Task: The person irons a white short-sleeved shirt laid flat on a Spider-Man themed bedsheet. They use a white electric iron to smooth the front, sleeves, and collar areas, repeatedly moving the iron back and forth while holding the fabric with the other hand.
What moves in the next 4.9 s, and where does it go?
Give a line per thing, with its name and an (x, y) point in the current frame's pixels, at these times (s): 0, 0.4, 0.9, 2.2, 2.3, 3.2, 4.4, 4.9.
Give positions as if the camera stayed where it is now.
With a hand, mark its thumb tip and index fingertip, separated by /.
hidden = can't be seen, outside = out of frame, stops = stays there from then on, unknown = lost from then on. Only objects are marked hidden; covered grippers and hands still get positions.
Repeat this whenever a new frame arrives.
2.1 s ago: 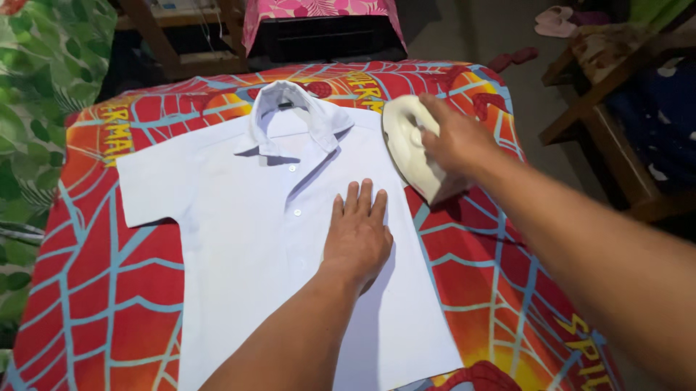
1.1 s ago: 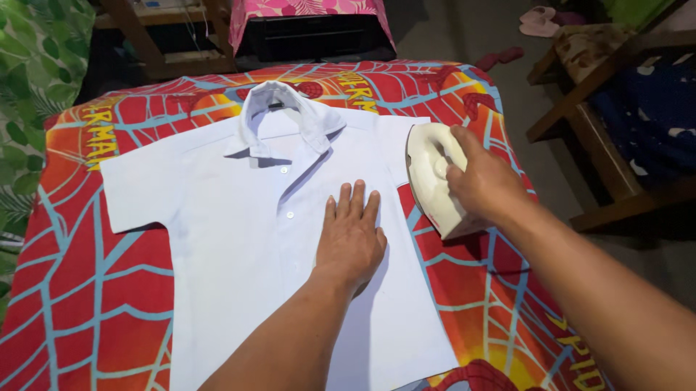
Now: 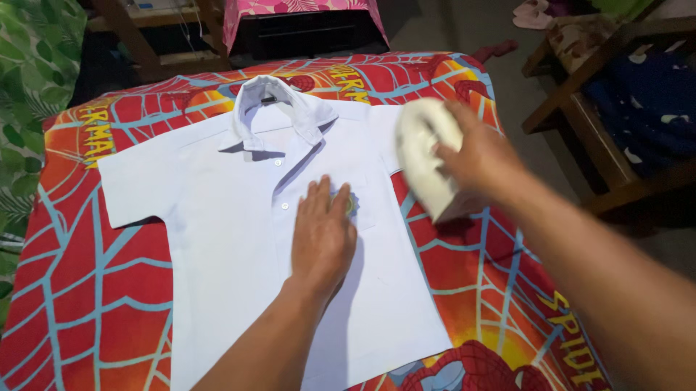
white electric iron: (434, 159) (370, 209) (368, 178) (371, 238) (376, 263) (330, 205) (345, 170) (363, 193)
left hand: (345, 224)/(342, 186) (344, 243)/(327, 204) (338, 241)/(323, 202) (329, 244)/(316, 208) (324, 258)/(312, 222) (316, 273)/(297, 231) (312, 274)/(293, 233) (334, 224)/(326, 188)
right hand: (438, 152)/(451, 105) (376, 202)/(377, 155) (367, 163)/(372, 118) (382, 243)/(382, 188) (384, 263)/(379, 207) (329, 195)/(324, 150) (340, 155)/(343, 111) (365, 183)/(371, 136)

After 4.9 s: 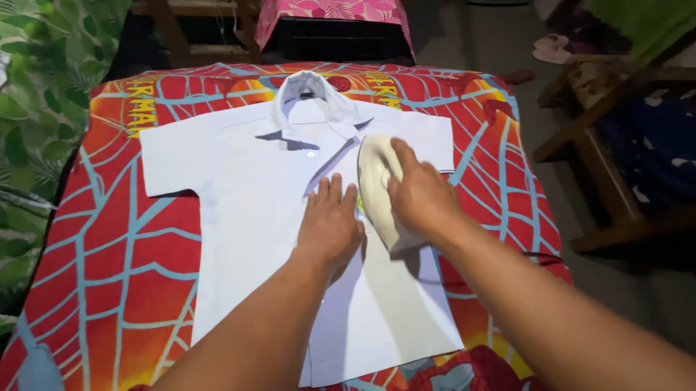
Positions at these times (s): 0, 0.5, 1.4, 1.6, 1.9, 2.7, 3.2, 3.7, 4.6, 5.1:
white electric iron: (387, 192) (399, 170) (433, 140) (441, 154) (451, 142) (387, 254) (404, 260) (413, 261) (348, 299) (362, 297)
left hand: (353, 220)/(348, 185) (359, 210)/(351, 175) (378, 208)/(368, 165) (378, 208)/(368, 165) (378, 209)/(369, 166) (355, 292)/(340, 251) (356, 303)/(340, 258) (355, 306)/(340, 260) (337, 364)/(321, 312) (329, 364)/(313, 313)
right hand: (391, 182)/(400, 140) (402, 156)/(411, 116) (437, 126)/(446, 91) (445, 142)/(455, 107) (457, 130)/(469, 95) (393, 247)/(401, 201) (407, 246)/(421, 199) (418, 250)/(435, 205) (358, 297)/(355, 242) (376, 294)/(367, 241)

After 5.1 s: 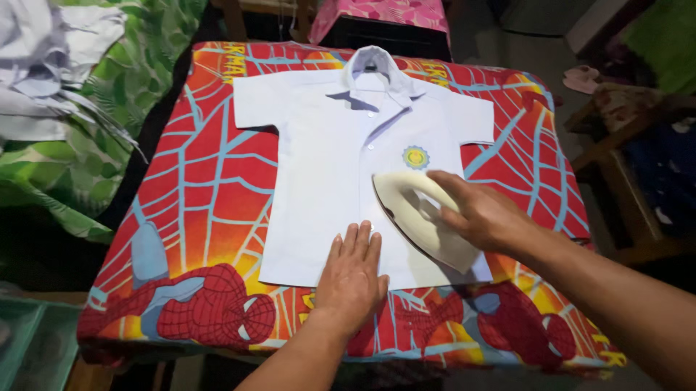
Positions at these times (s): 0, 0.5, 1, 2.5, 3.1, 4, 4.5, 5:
white electric iron: (423, 217) (416, 205) (401, 195) (425, 280) (423, 284) (348, 283) (353, 285) (374, 251)
left hand: (383, 277)/(374, 233) (388, 279)/(379, 234) (390, 281)/(379, 236) (349, 295)/(319, 266) (289, 278)/(257, 268) (253, 274)/(235, 262) (236, 274)/(228, 266) (320, 255)/(302, 255)
right hand: (437, 213)/(432, 172) (429, 202)/(427, 162) (411, 188)/(410, 149) (453, 280)/(410, 245) (451, 280)/(403, 246) (375, 284)/(326, 251) (380, 289)/(329, 252) (380, 237)/(379, 224)

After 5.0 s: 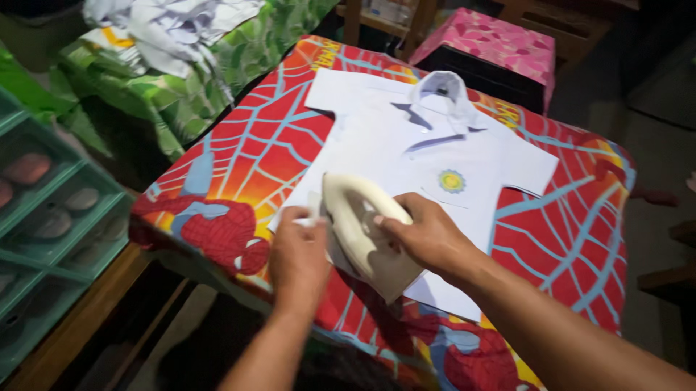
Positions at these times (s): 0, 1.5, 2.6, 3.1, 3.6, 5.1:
white electric iron: (368, 235) (476, 228) (367, 113) (356, 109) (378, 93) (363, 108)
left hand: (321, 224)/(308, 220) (483, 245)/(477, 216) (330, 169)/(337, 143) (320, 140)/(328, 127) (327, 132)/(336, 110) (325, 133)/(333, 107)
right hand: (375, 222)/(383, 215) (488, 231)/(493, 222) (374, 95)/(391, 75) (363, 89)/(382, 73) (381, 71)/(401, 58) (367, 89)/(386, 73)

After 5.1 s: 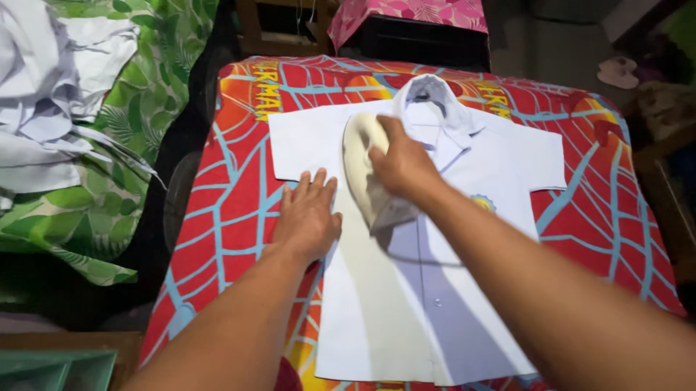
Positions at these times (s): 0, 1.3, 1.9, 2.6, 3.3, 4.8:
white electric iron: (373, 172) (377, 144) (369, 142) (320, 138) (294, 140) (270, 158)
left hand: (337, 216)/(331, 177) (327, 199)/(334, 165) (321, 201)/(328, 164) (284, 190)/(282, 152) (271, 192)/(266, 156) (250, 198)/(243, 157)
right hand: (374, 151)/(386, 118) (379, 118)/(398, 92) (371, 117)/(391, 93) (317, 114)/(334, 86) (289, 116)/(305, 88) (266, 136)/(284, 105)

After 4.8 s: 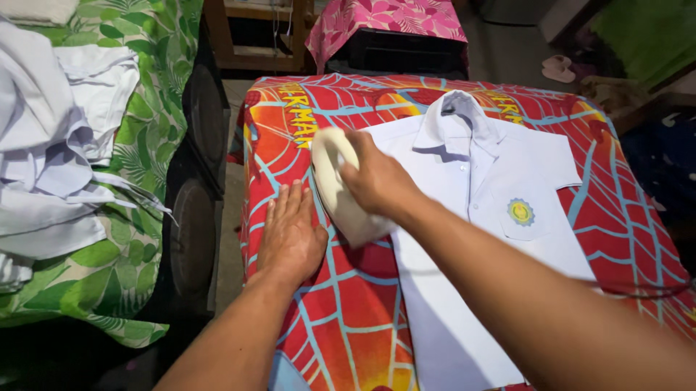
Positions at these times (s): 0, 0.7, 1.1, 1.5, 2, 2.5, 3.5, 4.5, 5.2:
white electric iron: (346, 186) (349, 201) (340, 167) (349, 203) (345, 188) (345, 198) (350, 198) (419, 211) (426, 194)
left hand: (320, 228)/(305, 185) (320, 230)/(305, 188) (318, 230)/(304, 188) (318, 232)/(305, 189) (313, 229)/(305, 189) (315, 231)/(304, 191) (311, 228)/(305, 190) (363, 205)/(359, 168) (365, 204)/(359, 167)
right hand: (345, 165)/(355, 131) (350, 184)/(361, 149) (338, 145)/(347, 115) (349, 185)/(360, 151) (345, 168)/(356, 133) (346, 179)/(370, 157) (351, 181)/(365, 143) (431, 198)/(440, 163) (436, 178)/(448, 144)

